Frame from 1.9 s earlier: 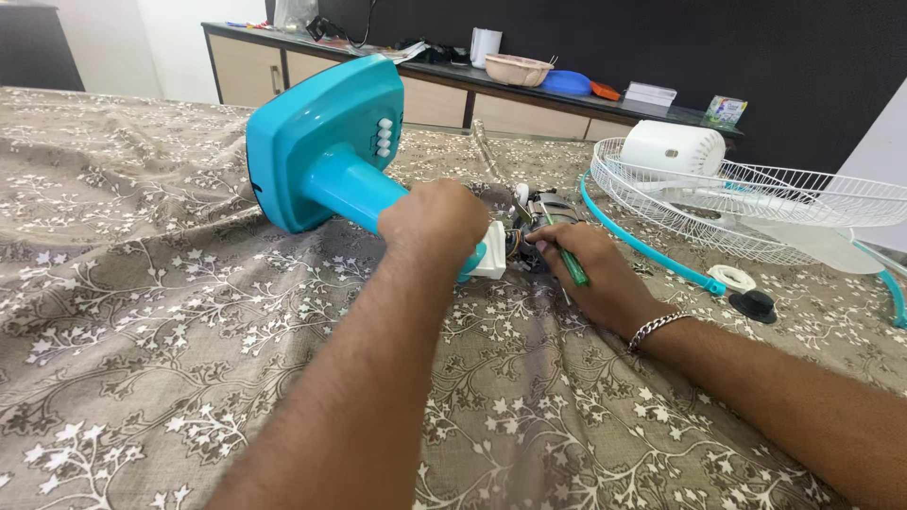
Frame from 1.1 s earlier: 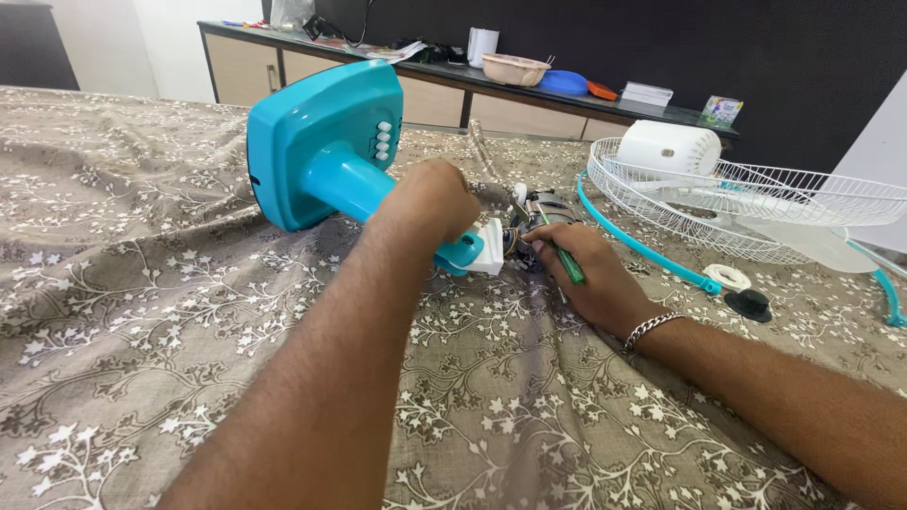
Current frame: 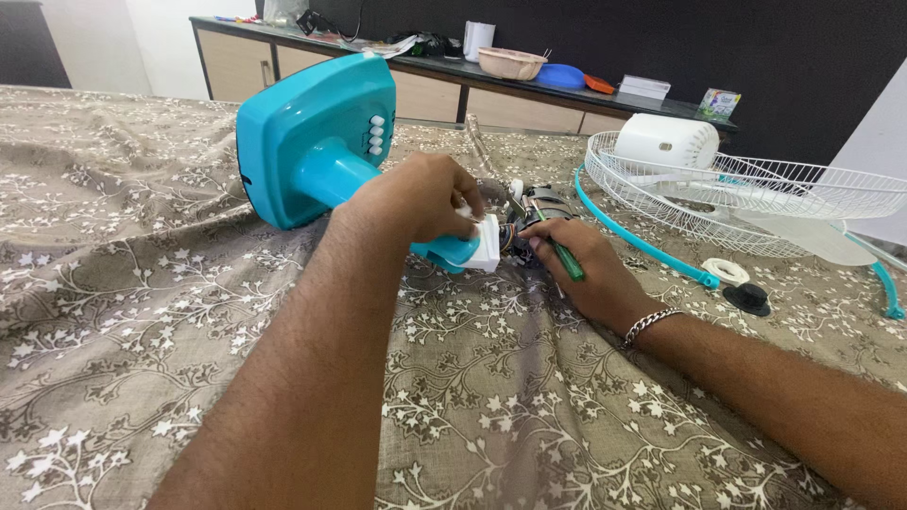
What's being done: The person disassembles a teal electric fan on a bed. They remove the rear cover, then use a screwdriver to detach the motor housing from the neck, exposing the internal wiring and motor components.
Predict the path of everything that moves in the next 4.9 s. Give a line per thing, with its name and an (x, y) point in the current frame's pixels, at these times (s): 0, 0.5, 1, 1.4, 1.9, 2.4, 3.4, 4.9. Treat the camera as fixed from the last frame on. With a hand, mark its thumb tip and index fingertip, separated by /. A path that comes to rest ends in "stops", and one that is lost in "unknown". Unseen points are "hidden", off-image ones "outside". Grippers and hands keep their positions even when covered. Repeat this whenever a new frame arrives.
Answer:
green screwdriver: (561, 254) (562, 254) (582, 239) (632, 214) (685, 207) (659, 303) (657, 291) (666, 281)
white plastic knob: (466, 214) (463, 205) (503, 144) (613, 176) (623, 199) (612, 221) (676, 268) hidden
left hand: (466, 238)/(472, 214) (465, 222)/(454, 205) (526, 156)/(502, 148) (624, 182)/(615, 159) (626, 205)/(621, 194) (615, 236)/(611, 218) (447, 170)/(409, 144) (452, 192)/(446, 236)
right hand: (536, 245)/(527, 238) (535, 247)/(527, 239) (552, 227)/(549, 228) (624, 183)/(619, 204) (653, 195)/(645, 210) (642, 282)/(628, 268) (668, 259)/(678, 275) (649, 275)/(650, 275)

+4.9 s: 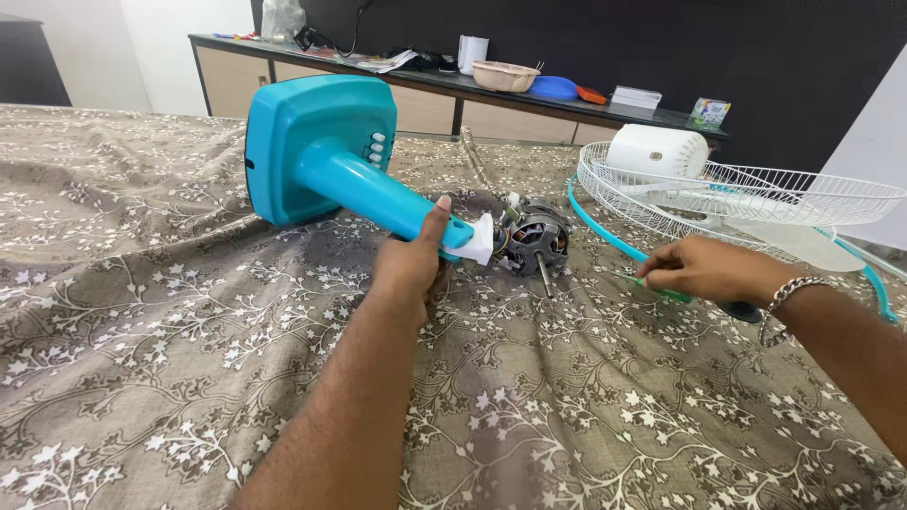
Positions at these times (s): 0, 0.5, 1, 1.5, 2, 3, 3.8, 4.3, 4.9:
green screwdriver: (659, 289) (642, 253) (557, 226) (490, 221) (456, 214) (622, 199) (594, 285) stops
long metal bolt: hidden hidden hidden hidden hidden (577, 178) (651, 252) (663, 285) hidden
left hand: (445, 202)/(440, 245) (446, 205)/(438, 228) (445, 201)/(440, 226) (448, 210)/(444, 228) (441, 211)/(440, 227) (572, 187)/(569, 179) (553, 222)/(538, 221) (542, 233)/(527, 231) (559, 249)/(550, 236)
right hand: (642, 283)/(643, 282) (638, 230)/(626, 259) (543, 246)/(541, 257) (472, 234)/(470, 220) (450, 226)/(461, 215) (600, 185)/(590, 201) (627, 267)/(627, 254) (659, 296)/(664, 288) (622, 260)/(624, 267)

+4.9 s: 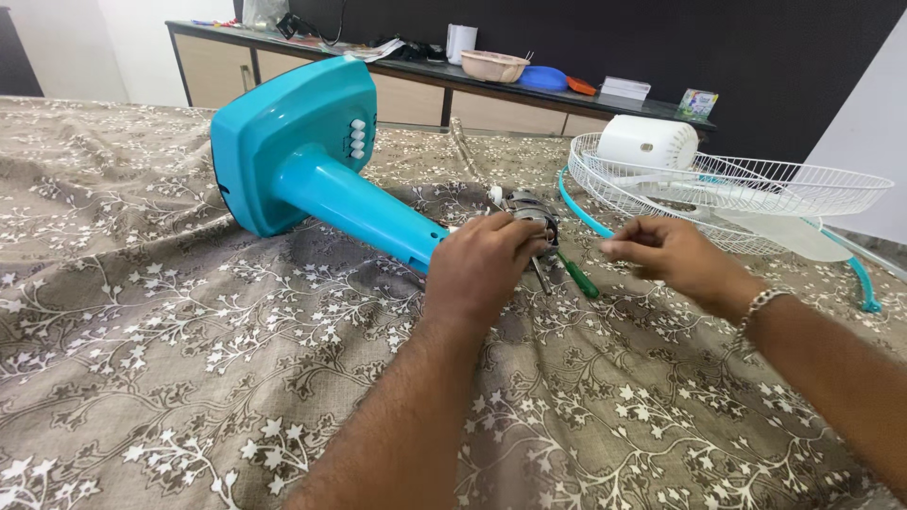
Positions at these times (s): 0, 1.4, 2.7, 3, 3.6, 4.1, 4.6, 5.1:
long metal bolt: hidden (546, 244) (542, 246) (541, 244) (533, 214) (537, 221) (538, 226) (542, 232)
left hand: (546, 243)/(537, 230) (537, 248)/(528, 234) (528, 246)/(531, 234) (531, 247)/(540, 235) (521, 238)/(533, 221) stops
right hand: (609, 254)/(612, 260) (563, 256)/(555, 239) (586, 349)/(564, 327) (567, 332)/(560, 317) (566, 210)/(554, 201) (555, 230)/(548, 217) (551, 237)/(543, 226) (554, 238)/(543, 229)

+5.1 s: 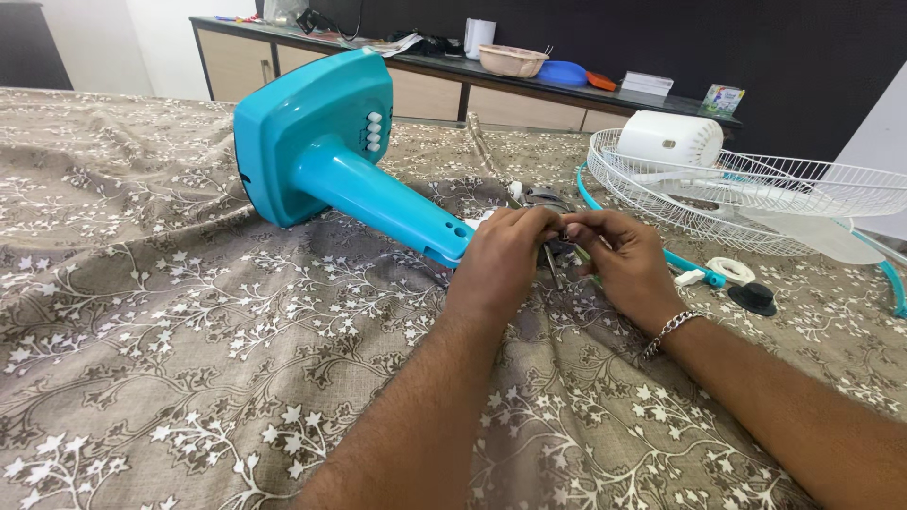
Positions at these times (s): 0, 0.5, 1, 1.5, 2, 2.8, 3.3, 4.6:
left hand: (543, 232)/(553, 223) (540, 229)/(541, 213) (543, 228)/(540, 213) (541, 228)/(537, 214) (539, 229)/(534, 205) (545, 224)/(550, 215) (549, 226)/(554, 218) (540, 230)/(534, 218)
right hand: (573, 233)/(562, 223) (574, 234)/(570, 219) (613, 209)/(573, 225) (621, 200)/(575, 246) (605, 211)/(571, 237) (572, 232)/(568, 221) (570, 240)/(571, 206) (572, 234)/(567, 227)

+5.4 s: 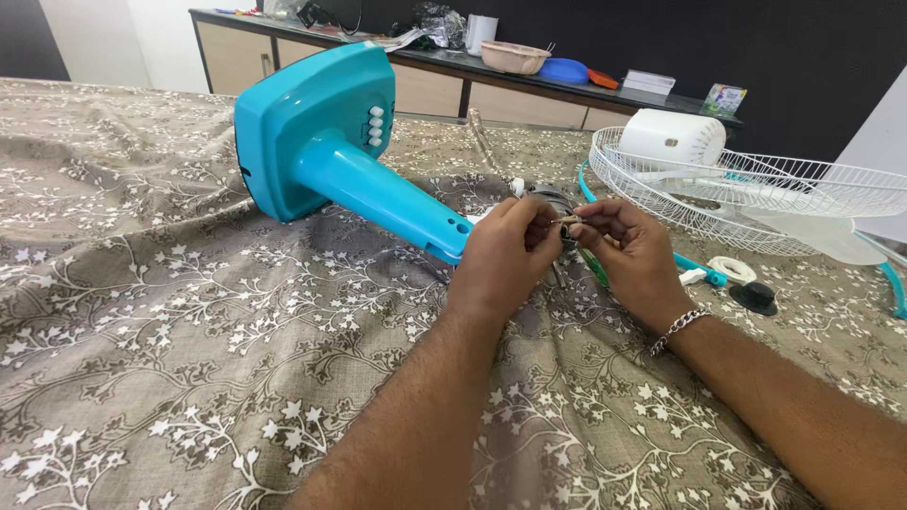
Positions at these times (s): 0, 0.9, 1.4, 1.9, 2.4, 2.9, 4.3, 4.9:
left hand: (559, 234)/(549, 220) (555, 235)/(550, 218) (558, 239)/(549, 225) (553, 237)/(546, 228) (554, 236)/(545, 226) (558, 236)/(546, 229) (568, 232)/(556, 219) (567, 231)/(564, 205)
right hand: (579, 233)/(578, 218) (625, 211)/(583, 224) (629, 203)/(596, 240) (644, 200)/(592, 232) (628, 203)/(600, 245) (577, 226)/(567, 224) (595, 219)/(578, 239) (588, 225)/(572, 244)

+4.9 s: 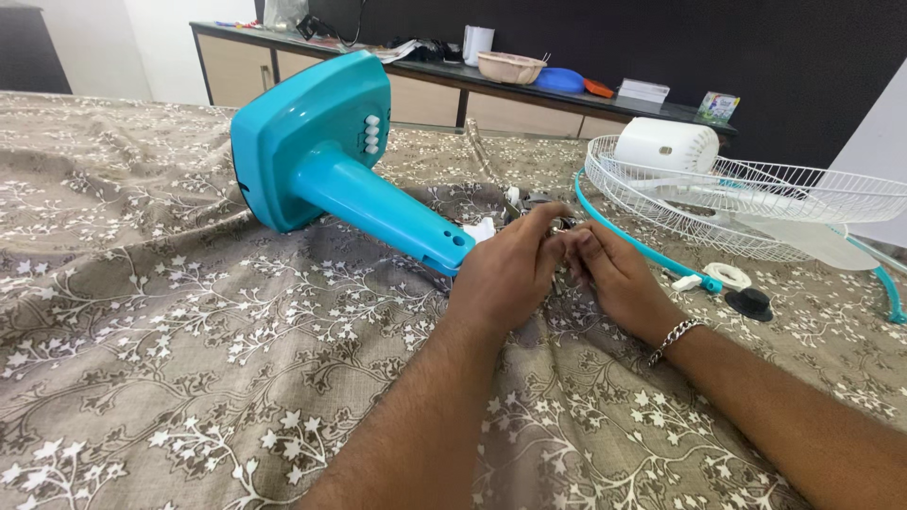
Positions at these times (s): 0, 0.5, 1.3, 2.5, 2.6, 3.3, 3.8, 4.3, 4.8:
left hand: (561, 240)/(558, 214) (580, 248)/(545, 263) (588, 260)/(556, 244) (577, 258)/(555, 250) (578, 263)/(548, 260) (561, 226)/(555, 217) (574, 255)/(548, 264) (566, 242)/(546, 244) (558, 230)/(546, 251)
right hand: (582, 233)/(567, 252) (589, 228)/(579, 240) (586, 229)/(576, 241) (593, 222)/(582, 239) (593, 222)/(583, 239) (585, 227)/(575, 246) (586, 229)/(573, 247) (584, 228)/(573, 248) (574, 238)/(560, 240)

